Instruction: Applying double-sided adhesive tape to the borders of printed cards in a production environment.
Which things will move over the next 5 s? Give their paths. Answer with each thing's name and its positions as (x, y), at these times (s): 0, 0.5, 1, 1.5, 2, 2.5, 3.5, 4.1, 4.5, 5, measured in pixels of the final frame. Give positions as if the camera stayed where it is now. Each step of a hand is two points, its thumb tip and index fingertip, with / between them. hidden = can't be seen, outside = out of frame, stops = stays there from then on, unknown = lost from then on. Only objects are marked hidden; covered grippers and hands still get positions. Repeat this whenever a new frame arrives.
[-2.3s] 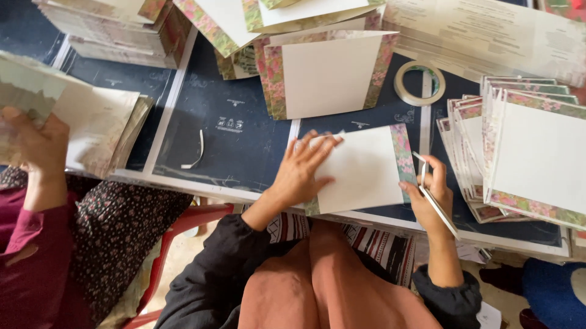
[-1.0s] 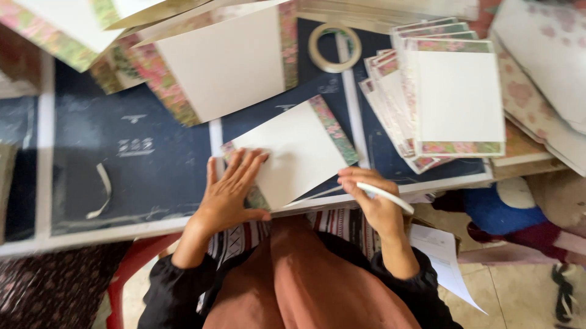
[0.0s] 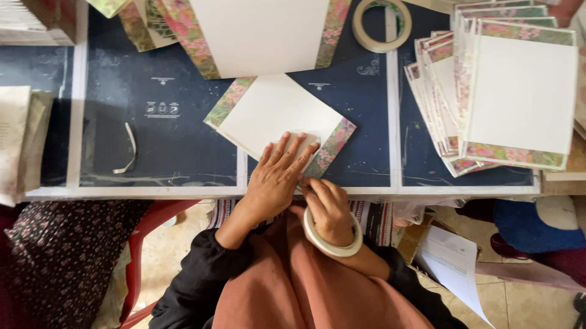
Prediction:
thin white tape roll: (332, 234) (347, 213) (388, 149) (385, 179) (397, 254) (358, 249) (316, 202) (373, 116) (372, 109) (314, 213)
floral-bordered white card: (279, 128) (280, 130) (277, 130) (280, 138) (310, 174) (292, 155) (275, 122) (275, 119) (272, 117) (238, 126)
floral-bordered white card: (258, 33) (258, 33) (258, 33) (258, 33) (257, 37) (302, 40) stops
left hand: (300, 176)/(317, 145) (305, 194)/(309, 145) (308, 192)/(306, 142) (300, 202)/(311, 168) (230, 44)/(139, 7) (307, 179)/(293, 134) (269, 184)/(245, 131) (277, 182)/(250, 128) (276, 179)/(264, 136) (272, 182)/(276, 147)
right hand: (291, 207)/(302, 191) (311, 182)/(312, 183) (345, 135)/(346, 134) (351, 153)/(345, 146) (370, 215)/(367, 213) (331, 210)/(333, 211) (279, 172)/(281, 175) (330, 107)/(332, 108) (342, 97)/(335, 85) (264, 214)/(282, 194)

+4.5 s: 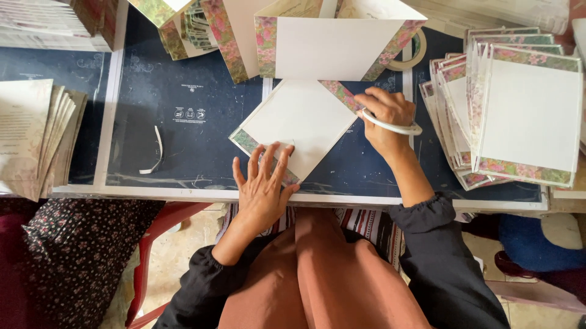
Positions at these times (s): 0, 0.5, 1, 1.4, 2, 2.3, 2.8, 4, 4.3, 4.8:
thin white tape roll: (391, 123) (336, 221) (342, 210) (364, 159) (365, 152) (378, 221) (495, 283) (362, 230) (356, 242) (393, 217)
floral-bordered white card: (297, 128) (264, 135) (265, 138) (262, 137) (261, 137) (262, 138) (403, 186) (541, 118) stops
floral-bordered white card: (334, 48) (334, 48) (334, 48) (334, 48) (334, 48) (334, 48) (334, 48) (352, 148) (350, 148) (354, 135)
left hand: (299, 187)/(289, 146) (294, 190)/(301, 156) (298, 201)/(294, 153) (303, 200)/(293, 152) (319, 163)/(327, 134) (299, 159)/(291, 117) (282, 111)/(240, 62) (319, 189)/(317, 145) (321, 215)/(320, 148) (325, 180)/(326, 129)
right hand: (362, 112)/(357, 100) (289, 220)/(305, 202) (309, 189)/(308, 191) (332, 145)/(330, 145) (338, 129)/(335, 128) (346, 194)/(342, 185) (459, 233)/(485, 234) (329, 208)/(322, 207) (326, 209)/(324, 206) (358, 192)/(354, 189)

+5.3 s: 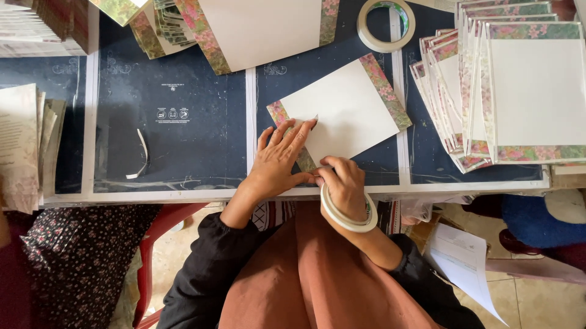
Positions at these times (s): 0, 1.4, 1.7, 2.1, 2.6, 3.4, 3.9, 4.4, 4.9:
thin white tape roll: (348, 209) (351, 221) (353, 212) (351, 205) (397, 159) (365, 223) (335, 227) (348, 213) (411, 147)
floral-bordered white card: (339, 113) (303, 116) (303, 117) (303, 116) (300, 119) (330, 120) (325, 122) stops
left hand: (318, 185)/(312, 121) (312, 178)/(327, 147) (310, 176)/(321, 143) (315, 182)/(321, 144) (316, 183)/(322, 145) (320, 200)/(320, 165) (300, 179)/(295, 137) (306, 193)/(292, 138) (311, 192)/(293, 138)
right hand: (318, 177)/(316, 176) (315, 192)/(320, 182) (323, 180)/(327, 178) (326, 172)/(324, 173) (372, 131)/(371, 131) (334, 187)/(344, 192) (300, 196)/(311, 199) (319, 180)/(317, 181) (375, 131)/(376, 134)

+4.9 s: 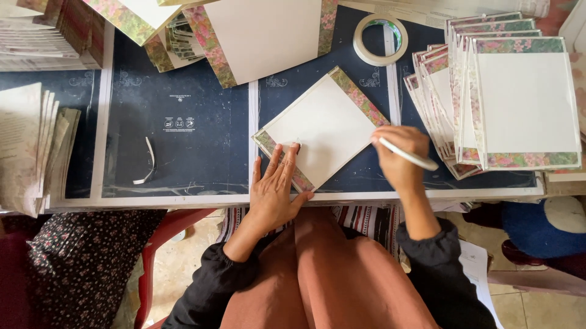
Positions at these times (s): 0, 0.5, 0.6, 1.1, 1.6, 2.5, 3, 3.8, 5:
thin white tape roll: (407, 154) (405, 159) (377, 193) (347, 218) (366, 181) (382, 198) (435, 247) (535, 227) (420, 190)
floral-bordered white card: (321, 129) (314, 121) (298, 125) (283, 133) (281, 132) (280, 134) (358, 170) (526, 103) (526, 103)
floral-bordered white card: (266, 38) (266, 38) (266, 38) (266, 38) (266, 38) (266, 38) (266, 38) (322, 137) (331, 143)
left hand: (312, 198)/(295, 146) (285, 174)/(285, 137) (277, 165)/(273, 131) (303, 197)/(303, 149) (309, 197)/(307, 150) (326, 150)/(328, 122) (267, 107)/(209, 72) (286, 174)/(237, 136) (303, 205)/(303, 154)
right hand: (373, 140)/(374, 142) (377, 133)/(380, 131) (343, 168)/(351, 171) (319, 190)/(316, 190) (341, 157)/(334, 161) (355, 167)/(351, 165) (394, 213)/(411, 200) (534, 174)/(568, 164) (388, 167)/(387, 165)

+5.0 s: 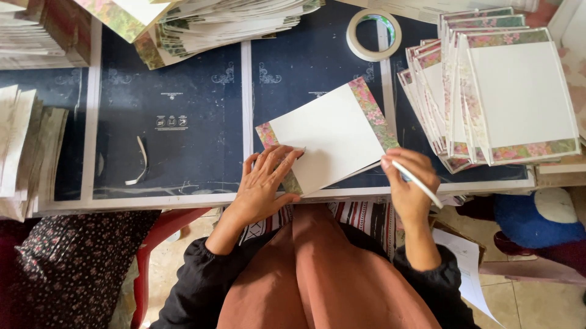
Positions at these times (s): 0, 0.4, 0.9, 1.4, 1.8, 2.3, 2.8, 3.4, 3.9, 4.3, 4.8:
thin white tape roll: (417, 184) (410, 177) (325, 224) (331, 212) (347, 178) (362, 157) (333, 226) (335, 217) (419, 182) (388, 197) (331, 219)
floral-bordered white card: (328, 139) (328, 139) (267, 127) (265, 128) (264, 129) (263, 130) (335, 136) (334, 136) (333, 137) (316, 124) (294, 117)
left hand: (300, 202)/(300, 151) (302, 199)/(302, 151) (293, 178)/(306, 148) (288, 195)/(294, 154) (296, 195)/(295, 153) (291, 205)/(302, 179) (293, 182)/(283, 140) (304, 193)/(281, 141) (301, 193)/(286, 143) (271, 159)/(262, 125) (295, 179)/(290, 138)
right hand: (385, 162)/(384, 160) (387, 146)/(394, 140) (285, 209)/(299, 194) (299, 187)/(300, 187) (322, 158)/(318, 161) (338, 137)/(327, 130) (293, 206)/(301, 196) (309, 186)/(307, 187) (395, 154)/(394, 154) (362, 167)/(368, 172) (301, 192)/(304, 184)

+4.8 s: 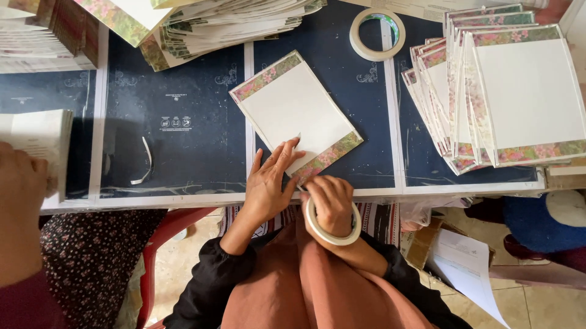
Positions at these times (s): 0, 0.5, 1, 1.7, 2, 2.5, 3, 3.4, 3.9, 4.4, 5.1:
thin white tape roll: (332, 221) (335, 202) (381, 165) (396, 209) (376, 237) (503, 264) (568, 234) (453, 227) (345, 212) (374, 195) (404, 160)
floral-bordered white card: (296, 118) (296, 118) (292, 118) (294, 118) (296, 121) (435, 135) (524, 98) stops
floral-bordered white card: hidden hidden hidden outside outside outside (277, 74) (319, 125) (315, 129) (314, 126) (314, 109)
left hand: (296, 181)/(292, 139) (303, 183)/(290, 140) (304, 185)/(313, 142) (330, 163)/(355, 137) (302, 155)/(290, 94) (238, 11)/outside unknown
right hand: (302, 193)/(305, 186) (316, 173)/(309, 175) (361, 142)/(359, 141) (369, 178)/(368, 173) (346, 215)/(353, 198) (473, 207)/(508, 208) (566, 173)/outside (426, 182)/(460, 168) (311, 192)/(308, 196) (338, 172)/(337, 169) (370, 136)/(373, 127)

